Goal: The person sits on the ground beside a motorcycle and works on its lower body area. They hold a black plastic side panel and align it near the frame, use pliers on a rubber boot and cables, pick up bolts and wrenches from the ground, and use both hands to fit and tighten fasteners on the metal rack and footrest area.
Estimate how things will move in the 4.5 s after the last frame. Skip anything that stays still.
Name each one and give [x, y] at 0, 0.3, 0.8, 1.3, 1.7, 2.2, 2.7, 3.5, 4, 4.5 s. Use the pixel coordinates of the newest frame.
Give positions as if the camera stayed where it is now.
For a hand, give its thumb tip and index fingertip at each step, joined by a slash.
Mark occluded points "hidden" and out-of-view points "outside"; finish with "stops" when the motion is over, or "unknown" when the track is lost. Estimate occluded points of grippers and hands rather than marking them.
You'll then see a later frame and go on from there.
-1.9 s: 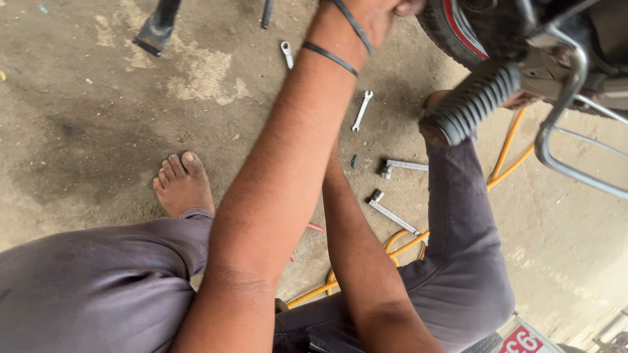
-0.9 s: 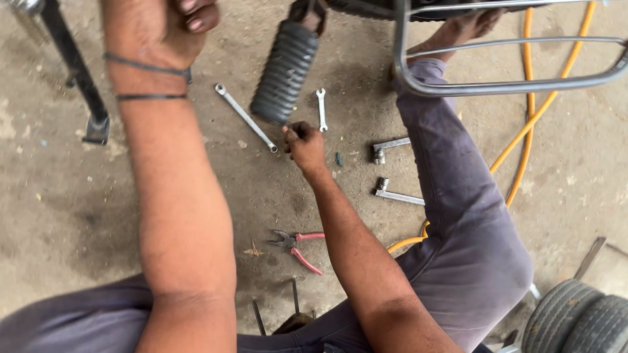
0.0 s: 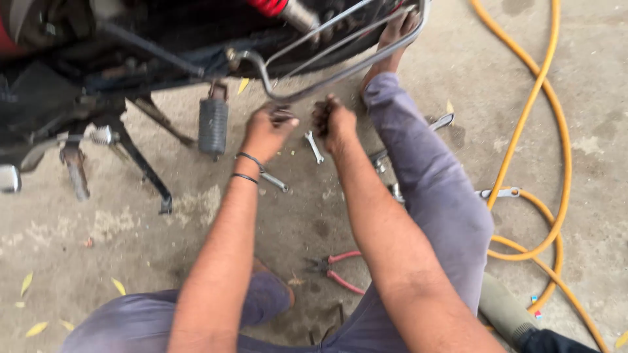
left hand: [297, 119]/[291, 108] [272, 64]/[266, 61] [265, 61]/[263, 57] [271, 60]/[258, 64] [272, 65]/[257, 69] [270, 66]/[259, 73] [272, 67]/[262, 77] [271, 67]/[263, 74] [283, 65]/[282, 69] [283, 66]/[280, 72]
right hand: [333, 89]/[321, 99] [397, 5]/[398, 1] [388, 6]/[367, 20] [337, 80]/[339, 75] [326, 79]/[324, 77] [317, 64]/[320, 60] [314, 56]/[321, 58] [314, 53]/[322, 59] [340, 61]/[342, 60] unknown

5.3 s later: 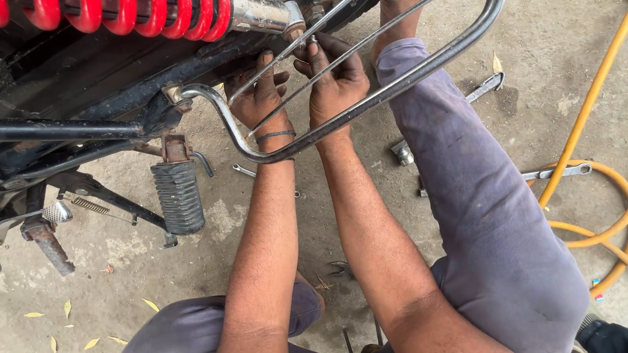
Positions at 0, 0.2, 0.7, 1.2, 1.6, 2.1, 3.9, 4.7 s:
left hand: [264, 54]/[251, 59] [265, 55]/[253, 59] [265, 57]/[254, 61] [266, 57]/[265, 60] [266, 57]/[264, 61] [266, 59]/[267, 63] [264, 47]/[268, 50] [268, 58]/[266, 56]
right hand: [314, 48]/[318, 37] [303, 51]/[310, 41] [304, 45]/[315, 43] [299, 42]/[313, 45] [299, 40]/[315, 40] [298, 42]/[315, 38] [307, 39]/[306, 53] [320, 26]/[304, 50]

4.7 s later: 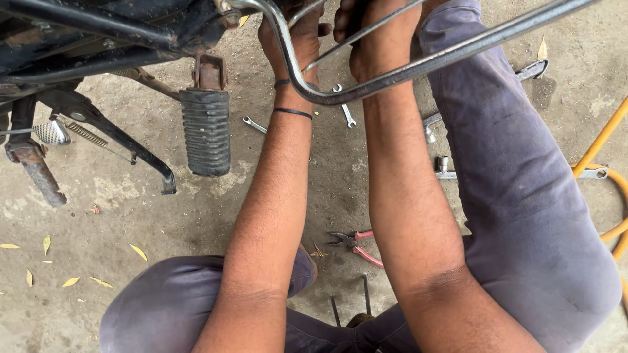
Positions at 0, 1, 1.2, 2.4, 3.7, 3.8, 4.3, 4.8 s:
long silver ring wrench: [258, 126] [258, 128] [298, 125] outside [317, 26] [316, 25] [303, 29] outside
left hand: outside [341, 2]/[346, 12] [303, 32]/[301, 38] [259, 5]/[266, 1] outside outside outside outside
right hand: outside [273, 146]/[280, 149] [295, 137]/[297, 137] outside outside outside outside outside

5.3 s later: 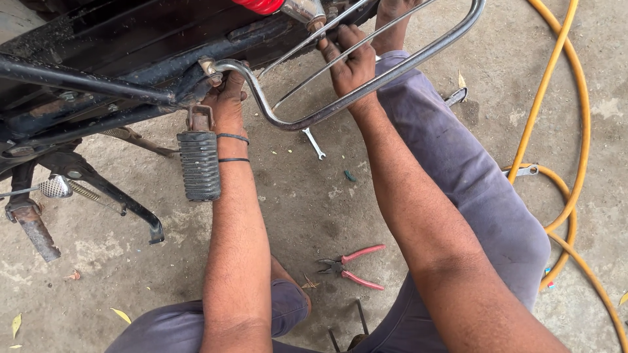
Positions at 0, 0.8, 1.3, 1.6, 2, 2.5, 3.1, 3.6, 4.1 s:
long silver ring wrench: [318, 59] [292, 85] [378, 42] [280, 89] [295, 73] [314, 51] [320, 51] [338, 44] [328, 48]
right hand: [319, 42]/[329, 46] [316, 39]/[300, 48] [316, 41]/[323, 37] [315, 40]/[297, 54] [316, 43]/[314, 52] [313, 46]/[322, 42] [316, 40]/[323, 37] [314, 40]/[308, 47] [313, 34]/[315, 37]

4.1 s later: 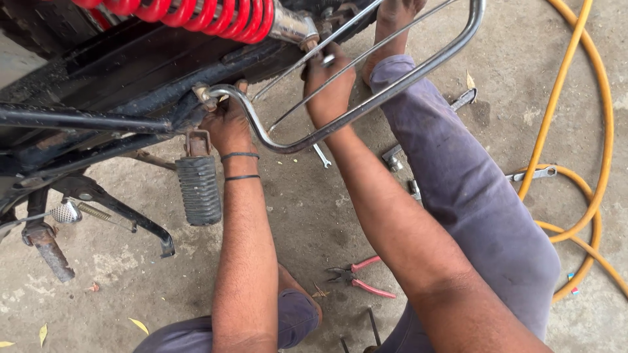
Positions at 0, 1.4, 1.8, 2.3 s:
long silver ring wrench: [328, 60] [389, 44] [299, 96] [384, 45]
right hand: [312, 47]/[315, 49] [318, 53]/[331, 43] [317, 55]/[311, 57] [319, 57]/[330, 49]

